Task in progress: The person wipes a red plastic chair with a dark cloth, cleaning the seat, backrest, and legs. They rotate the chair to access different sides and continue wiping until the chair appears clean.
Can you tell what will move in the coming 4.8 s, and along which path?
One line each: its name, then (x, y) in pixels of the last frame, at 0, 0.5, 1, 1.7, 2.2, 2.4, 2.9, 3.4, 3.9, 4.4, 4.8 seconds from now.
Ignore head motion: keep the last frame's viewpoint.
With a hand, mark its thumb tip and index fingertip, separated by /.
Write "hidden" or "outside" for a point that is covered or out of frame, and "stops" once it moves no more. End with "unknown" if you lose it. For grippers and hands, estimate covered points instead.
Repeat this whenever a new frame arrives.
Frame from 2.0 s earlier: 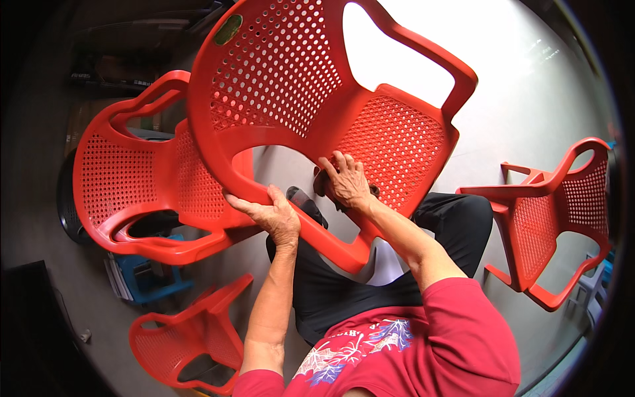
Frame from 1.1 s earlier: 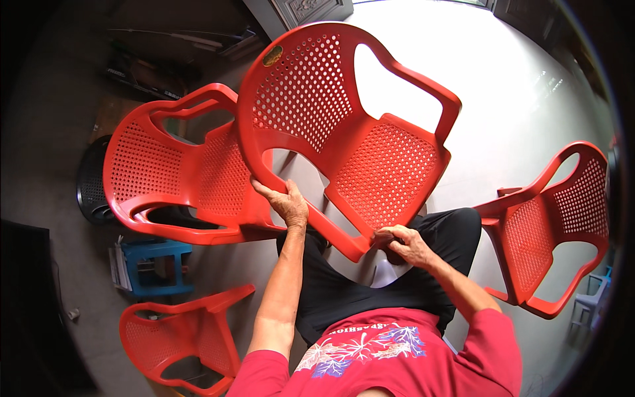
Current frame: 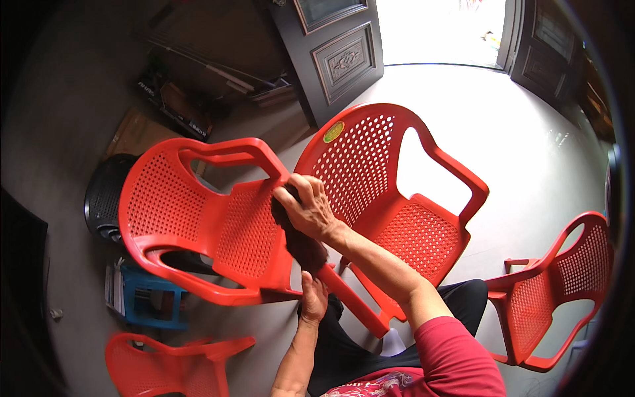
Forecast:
dark brown cloth: (301, 238) (352, 142) (446, 161) (409, 247) (424, 200) (407, 200) (361, 268) (448, 256) (423, 273) (467, 177) (499, 177)
red plastic armchair with green sticker: (382, 210) (372, 217) (379, 215) (376, 216) (377, 214) (373, 216) (377, 213) (379, 215) (392, 219) (396, 215) (419, 224)
left hand: (302, 272)/(316, 254) (331, 268)/(310, 264) (325, 263)/(307, 258) (317, 258)/(299, 255) (324, 264)/(307, 264) (323, 268)/(306, 266) (325, 262)/(308, 259) (326, 254)/(299, 251) (373, 307)/(353, 298) (372, 311)/(352, 300) (322, 313)/(316, 299)
right hand: (286, 205)/(277, 193) (373, 100)/(375, 87) (456, 161)/(458, 157) (405, 267)/(418, 250) (429, 203)/(434, 197) (399, 206)/(406, 196) (368, 284)/(366, 277) (444, 268)/(446, 266) (438, 271)/(435, 268) (468, 187)/(466, 180) (496, 190)/(494, 183)

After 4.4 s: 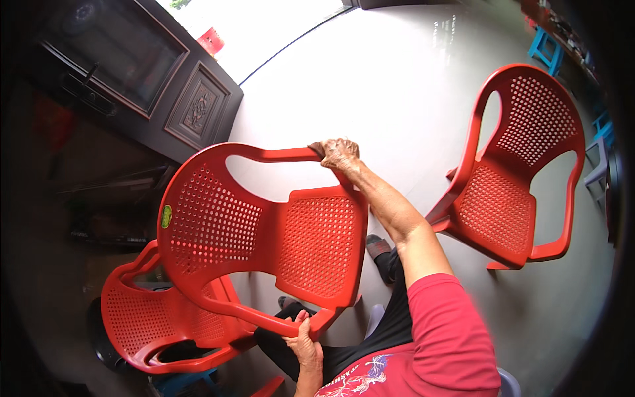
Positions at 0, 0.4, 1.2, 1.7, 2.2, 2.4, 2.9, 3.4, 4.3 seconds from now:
dark brown cloth: (319, 150) (304, 151) hidden hidden hidden hidden hidden (597, 273) (600, 248)
red plastic armchair with green sticker: (266, 236) (252, 239) (582, 253) (582, 138) (574, 135) (580, 134) (571, 145) (561, 154) (535, 153)
left hand: (306, 321)/(287, 320) (254, 348)/(244, 338) (126, 391)/(113, 332) unknown
right hand: (326, 158)/(322, 152) (311, 165)/(303, 159) unknown

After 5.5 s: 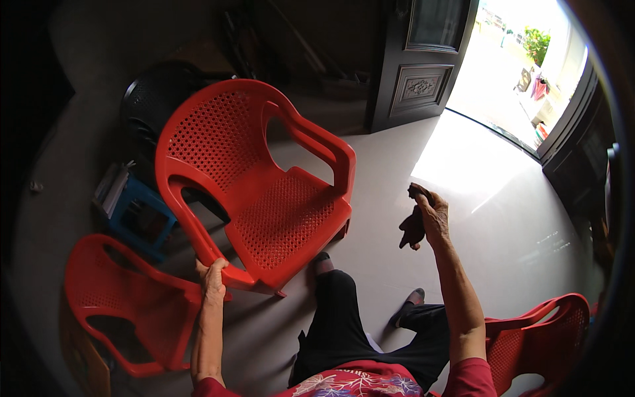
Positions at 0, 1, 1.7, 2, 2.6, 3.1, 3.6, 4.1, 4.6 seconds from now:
dark brown cloth: (414, 222) (339, 158) (353, 170) (360, 177) (343, 168) (361, 168) (352, 176) (285, 188) (312, 177)
red plastic armchair: (256, 189) (254, 192) (260, 194) (262, 182) (187, 162) (189, 114) (231, 108) (214, 95) (237, 92)
red plastic armchair: hidden (271, 151) (167, 118) stops
left hand: (223, 261)/(210, 246) (210, 255)/(203, 244) (163, 237)/(169, 221) (171, 199)/(180, 189) (196, 184)/(200, 170) (201, 192)/(202, 176) (186, 172)/(188, 158) (217, 153)/(220, 150) (209, 165)/(208, 161)
right hand: (417, 192)/(414, 194) (335, 144)/(344, 136) (348, 154)/(356, 146) (351, 150)/(355, 145) (342, 152)/(354, 142) (360, 162)/(376, 147) (349, 167)/(369, 163) (271, 201)/(286, 193) (308, 183)/(319, 174)

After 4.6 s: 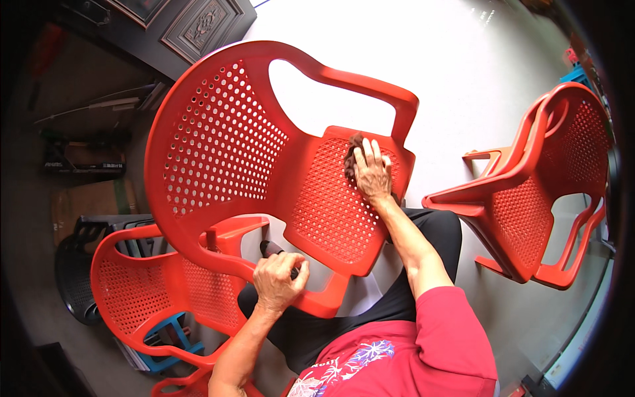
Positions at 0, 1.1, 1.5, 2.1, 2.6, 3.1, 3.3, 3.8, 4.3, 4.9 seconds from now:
dark brown cloth: (354, 159) (325, 123) (286, 203) (378, 177) (419, 143) (362, 204) (357, 211) (347, 229) (372, 189) (357, 237)
left hand: (305, 264)/(300, 264) (306, 261)/(302, 263) (304, 259)/(299, 261) (295, 257)/(291, 261) (295, 254)/(290, 257) (296, 252)/(291, 255) (293, 252)/(287, 254) (296, 255)/(290, 257) stops
right hand: (356, 166)/(357, 150) (313, 139)/(319, 136) (284, 223)/(284, 220) (394, 162)/(397, 160) (402, 158)/(406, 158) (388, 180)/(413, 173) (377, 205)/(397, 206) (375, 213)/(395, 204) (359, 175)/(385, 145) (356, 243)/(345, 231)

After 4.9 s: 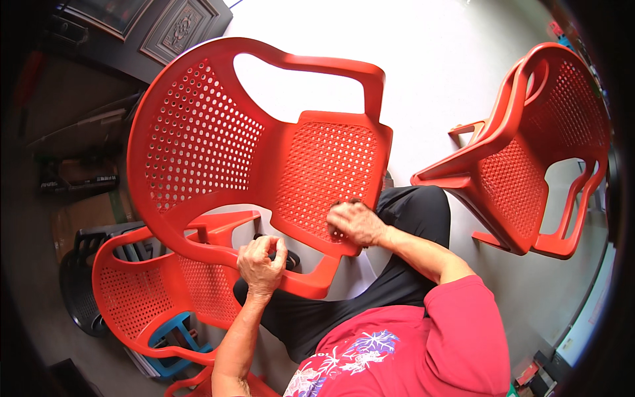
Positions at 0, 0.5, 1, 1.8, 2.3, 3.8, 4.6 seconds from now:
dark brown cloth: (342, 220) (311, 161) (333, 229) (276, 283) (196, 239) (225, 44) (368, 89)
red plastic armchair: (268, 164) (258, 164) (265, 175) (255, 182) (250, 179) (260, 162) (265, 160)
left hand: (281, 241)/(277, 247) (285, 246)/(281, 249) (283, 238)/(277, 241) (184, 261)/(183, 251) (161, 255)/(190, 225) (179, 242)/(192, 237) (174, 240)/(182, 234)
right hand: (343, 226)/(330, 215) (290, 162)/(284, 144) (319, 254)/(309, 255) (282, 311)/(270, 304) (199, 254)/(181, 252) (212, 38)/(225, 33) (396, 73)/(389, 82)

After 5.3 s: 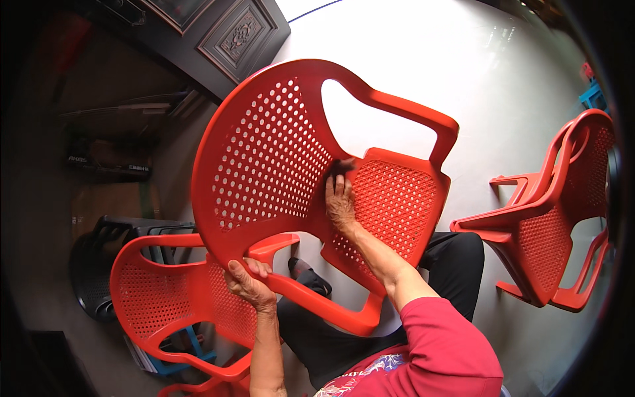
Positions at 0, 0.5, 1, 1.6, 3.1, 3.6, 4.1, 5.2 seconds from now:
dark brown cloth: (339, 171) (301, 186) (251, 254) (298, 281) (335, 299) (198, 215) (249, 123) (244, 205)
red plastic armchair: (322, 194) (329, 201) (326, 211) (323, 214) (330, 207) (331, 203) (327, 195) (332, 196)
left hand: (229, 264)/(240, 257) (229, 258)/(240, 254) (222, 258)/(250, 238) (220, 262)/(246, 238) (217, 263)/(247, 239) (224, 263)/(233, 246) (235, 259)/(255, 269) (242, 256)/(241, 250)
right hand: (335, 195)/(332, 176) (285, 202)/(293, 187) (260, 284)/(254, 271) (301, 303)/(298, 291) (344, 313)/(338, 309) (212, 247)/(187, 232) (250, 157)/(250, 128) (232, 243)/(226, 213)

